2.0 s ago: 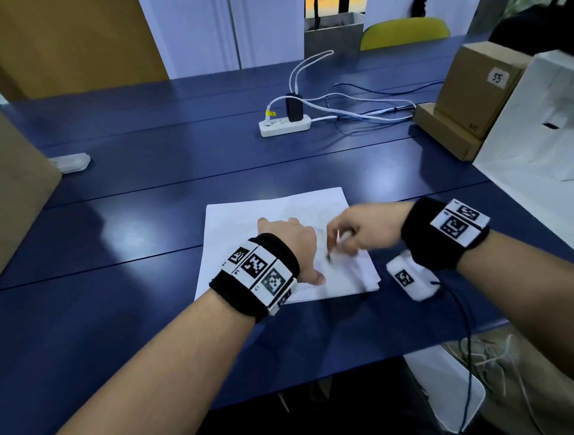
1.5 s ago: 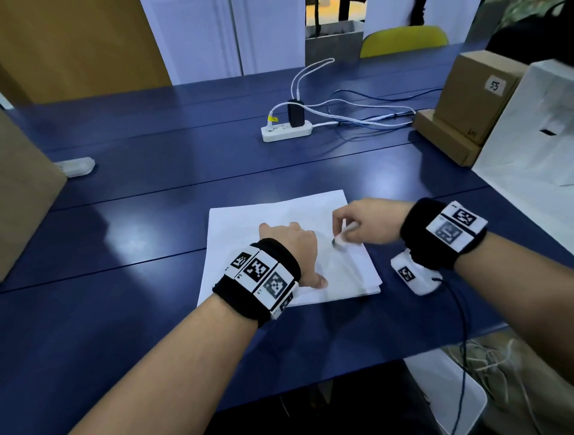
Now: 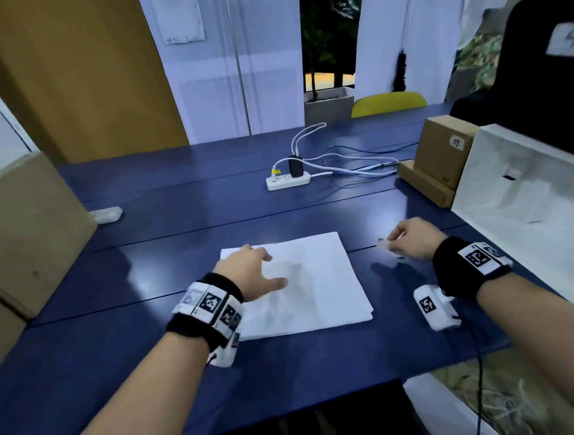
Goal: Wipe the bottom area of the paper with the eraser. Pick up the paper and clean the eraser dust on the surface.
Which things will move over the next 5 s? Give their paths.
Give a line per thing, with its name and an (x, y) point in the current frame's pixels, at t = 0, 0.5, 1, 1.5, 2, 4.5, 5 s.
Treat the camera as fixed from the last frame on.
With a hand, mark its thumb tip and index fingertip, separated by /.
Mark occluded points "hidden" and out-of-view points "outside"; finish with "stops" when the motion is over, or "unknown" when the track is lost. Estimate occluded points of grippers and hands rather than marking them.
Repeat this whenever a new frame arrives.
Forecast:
white paper sheets: (296, 284) (296, 284) (289, 285) (302, 298) (380, 417) (451, 414) (431, 429)
left hand: (290, 281)/(270, 260) (238, 282)/(214, 282) (257, 290)/(237, 291) (243, 298)/(223, 309) outside (400, 421)/(397, 425) outside
right hand: (385, 247)/(392, 248) (354, 260)/(367, 262) (325, 261)/(334, 255) (362, 290)/(357, 285) (457, 387)/(456, 392) unknown

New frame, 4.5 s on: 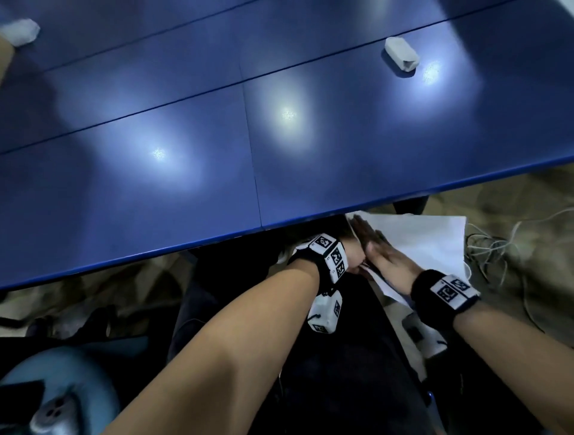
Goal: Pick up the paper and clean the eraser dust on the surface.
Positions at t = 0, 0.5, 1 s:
white paper sheets: (420, 248) (393, 259) (391, 258)
left hand: (363, 252)/(362, 255) (368, 263)/(370, 269) (365, 249)/(361, 250)

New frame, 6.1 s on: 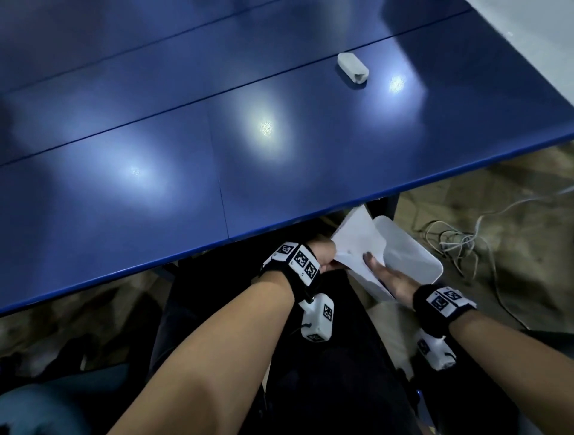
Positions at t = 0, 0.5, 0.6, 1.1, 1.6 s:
white paper sheets: (361, 248) (369, 250) (363, 251) (368, 260) (349, 311)
left hand: (335, 253)/(343, 250) (338, 252)/(336, 248) (340, 253)/(342, 250) (324, 259)/(328, 259) (267, 317)/(279, 318)
right hand: (366, 256)/(362, 256) (359, 240)/(350, 229) (360, 248)/(354, 241) (408, 251)/(413, 263) (420, 257)/(439, 274)

